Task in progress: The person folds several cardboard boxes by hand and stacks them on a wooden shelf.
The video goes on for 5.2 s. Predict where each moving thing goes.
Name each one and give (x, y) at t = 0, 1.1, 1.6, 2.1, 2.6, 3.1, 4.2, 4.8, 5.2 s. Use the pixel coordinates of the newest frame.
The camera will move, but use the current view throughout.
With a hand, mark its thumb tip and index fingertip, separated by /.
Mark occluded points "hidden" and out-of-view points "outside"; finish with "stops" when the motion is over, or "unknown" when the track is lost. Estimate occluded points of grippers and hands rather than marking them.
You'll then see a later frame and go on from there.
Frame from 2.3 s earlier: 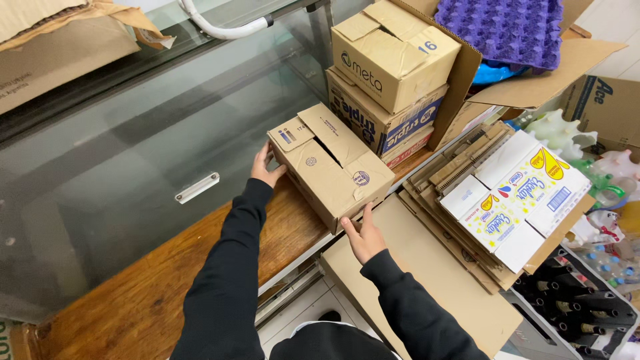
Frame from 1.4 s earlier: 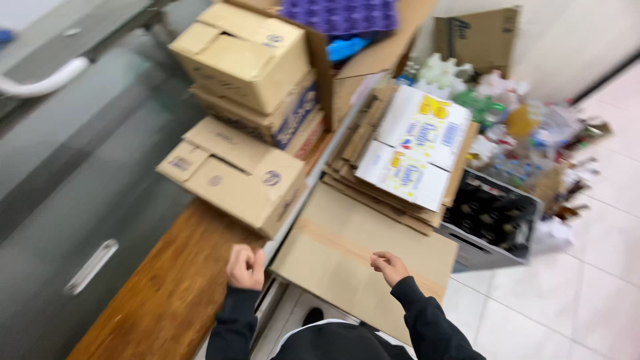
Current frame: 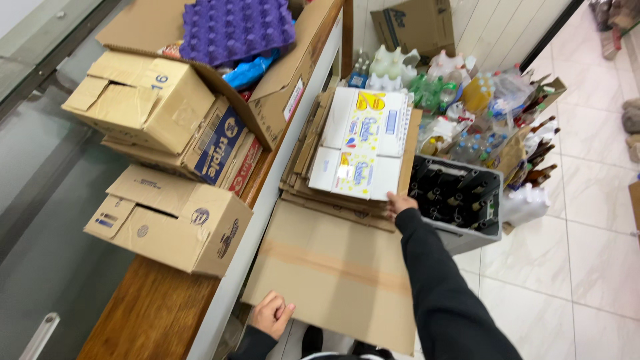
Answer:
white and yellow Escolar box: (360, 143) (353, 264) (343, 271) (341, 276) (341, 272) (346, 267) (340, 266) (345, 266) (349, 267)
left hand: (292, 303)/(276, 316) (337, 261)/(321, 225) (308, 277)/(298, 248) (305, 292)/(298, 256) (321, 241)/(332, 218) (322, 222)/(336, 198) (334, 228)/(330, 203) (341, 216)/(331, 190) (336, 212)/(333, 214)
right hand: (387, 192)/(390, 202) (390, 331)/(390, 309) (385, 316)/(384, 307) (390, 306)/(408, 287) (363, 330)/(371, 325) (353, 349)/(368, 341) (344, 230)/(372, 215) (345, 228)/(369, 214) (369, 228)/(378, 214)

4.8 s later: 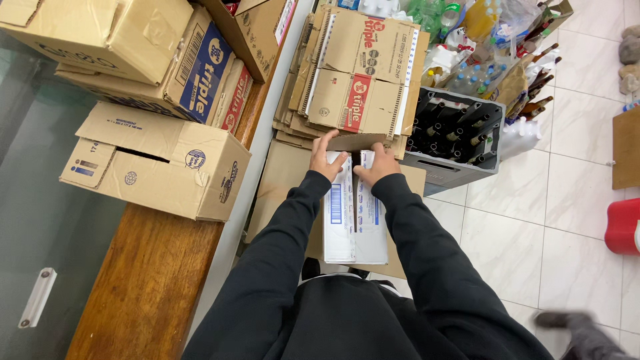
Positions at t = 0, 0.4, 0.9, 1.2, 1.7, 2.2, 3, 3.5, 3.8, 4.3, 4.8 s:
white and yellow Escolar box: (355, 205) (358, 206) (355, 205) (350, 205) (347, 215) (347, 223) (344, 209) stops
left hand: (348, 154)/(336, 127) (340, 150)/(337, 153) (338, 172)/(347, 166) (338, 179)/(330, 153) (319, 199)/(318, 194) (298, 204)/(307, 189) (333, 248)/(322, 201) (317, 242)/(316, 197) (323, 244)/(320, 200) (344, 249)/(337, 215) (344, 250)/(338, 218)
right hand: (351, 167)/(375, 152) (376, 167)/(385, 152) (358, 168)/(374, 151) (356, 167)/(376, 145) (384, 203)/(375, 204) (391, 244)/(378, 199) (352, 273)/(350, 232) (356, 244)/(357, 240) (352, 235)/(361, 227) (345, 209)/(356, 200) (347, 182)/(365, 171)

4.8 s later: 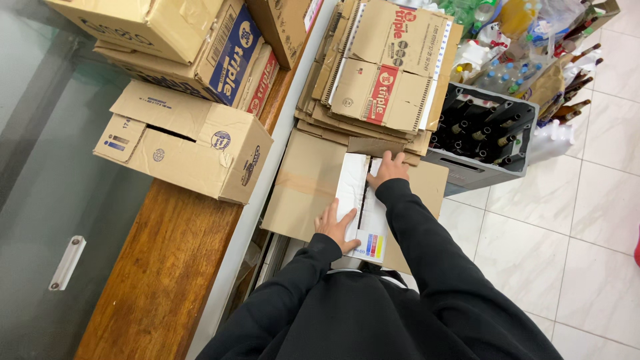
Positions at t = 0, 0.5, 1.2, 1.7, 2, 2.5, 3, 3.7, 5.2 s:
white and yellow Escolar box: (362, 203) (363, 205) (366, 207) (367, 207) (366, 206) (362, 208) (353, 210) (372, 214) (138, 117)
left hand: (360, 241)/(356, 209) (369, 218)/(356, 200) (364, 156)/(363, 168) (355, 170)/(351, 172) (362, 174)/(341, 173) (350, 250)/(330, 225) (320, 203)/(305, 199) (283, 275)/(267, 202) (285, 218)/(290, 220)
right hand: (367, 174)/(387, 164) (374, 174)/(389, 158) (378, 177)/(392, 162) (389, 177)/(398, 160) (371, 174)/(389, 158) (376, 178)/(396, 164) (384, 223)/(394, 220) (386, 186)/(381, 166) (363, 193)/(363, 186)

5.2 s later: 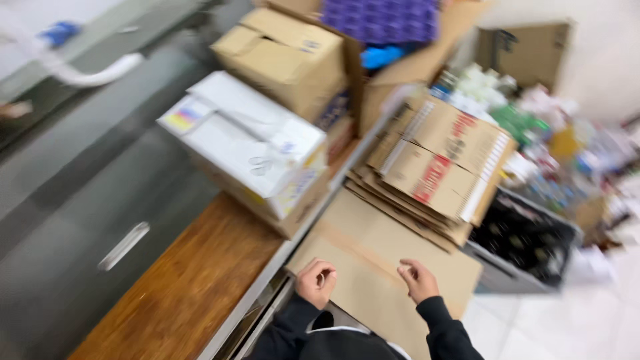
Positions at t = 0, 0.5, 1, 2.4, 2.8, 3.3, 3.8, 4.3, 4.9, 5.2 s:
brown Triple box with red stripe: (445, 160) (445, 160) (443, 161) (399, 283) (409, 275) (408, 279) (413, 280) stops
left hand: (330, 268)/(332, 272) (411, 214)/(401, 204) (407, 191)/(403, 200) (335, 258)/(342, 235) (353, 291)/(360, 252) (388, 288)/(378, 241) (378, 283)/(380, 249) (387, 286)/(385, 253) (396, 315)/(405, 274) (399, 313)/(405, 274)
right hand: (399, 267)/(399, 261) (418, 354)/(411, 354) (427, 359)/(420, 359) (439, 322)/(467, 314) (442, 313)/(470, 289) (393, 341)/(409, 310) (400, 329)/(396, 319) (410, 293)/(425, 302) (409, 260)/(437, 258) (415, 266)/(437, 254)

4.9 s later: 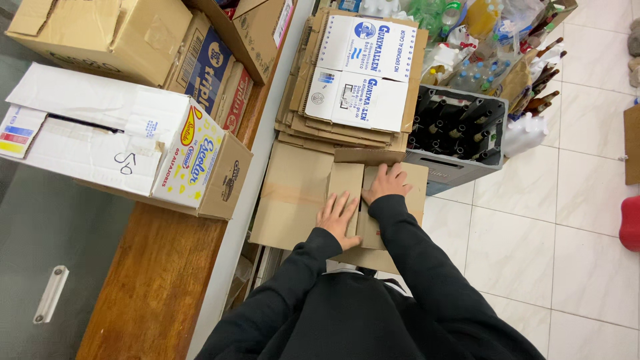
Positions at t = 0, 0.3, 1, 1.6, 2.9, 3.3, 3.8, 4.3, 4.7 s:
left hand: (360, 239)/(357, 200) (362, 236)/(358, 200) (359, 132)/(324, 149) (354, 174)/(350, 160) (331, 181)/(332, 176) (327, 199)/(324, 185) (338, 230)/(329, 197) (343, 235)/(341, 197) (358, 244)/(356, 209)
right hand: (360, 186)/(384, 173) (366, 188)/(383, 170) (363, 192)/(380, 174) (388, 188)/(396, 173) (418, 189)/(405, 192) (370, 243)/(391, 197) (368, 257)/(373, 230) (367, 225)/(382, 209) (352, 197)/(379, 187)

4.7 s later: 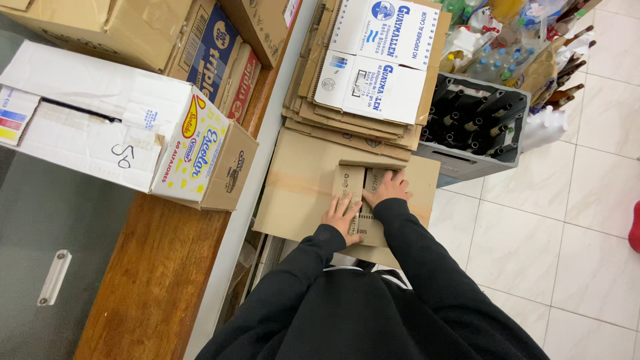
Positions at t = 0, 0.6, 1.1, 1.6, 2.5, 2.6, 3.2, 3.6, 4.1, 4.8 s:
brown Triple box with red stripe: (365, 203) (363, 200) (362, 202) (361, 211) (364, 208) (364, 208) (362, 209) (349, 201) (349, 216) (358, 211)
left hand: (362, 238)/(362, 202) (360, 235)/(358, 204) (364, 145)/(341, 167) (356, 180)/(342, 180) (351, 197)/(374, 182) (351, 196)/(375, 185) (359, 223)/(354, 201) (320, 220)/(300, 199) (319, 202)/(312, 208) (317, 216)/(305, 212)
right hand: (359, 189)/(387, 179) (369, 187)/(385, 170) (365, 192)/(381, 176) (379, 196)/(393, 181) (381, 196)/(390, 178) (383, 196)/(390, 178) (376, 192)/(388, 174) (374, 197)/(390, 186) (376, 223)/(387, 230) (396, 211)/(399, 209)

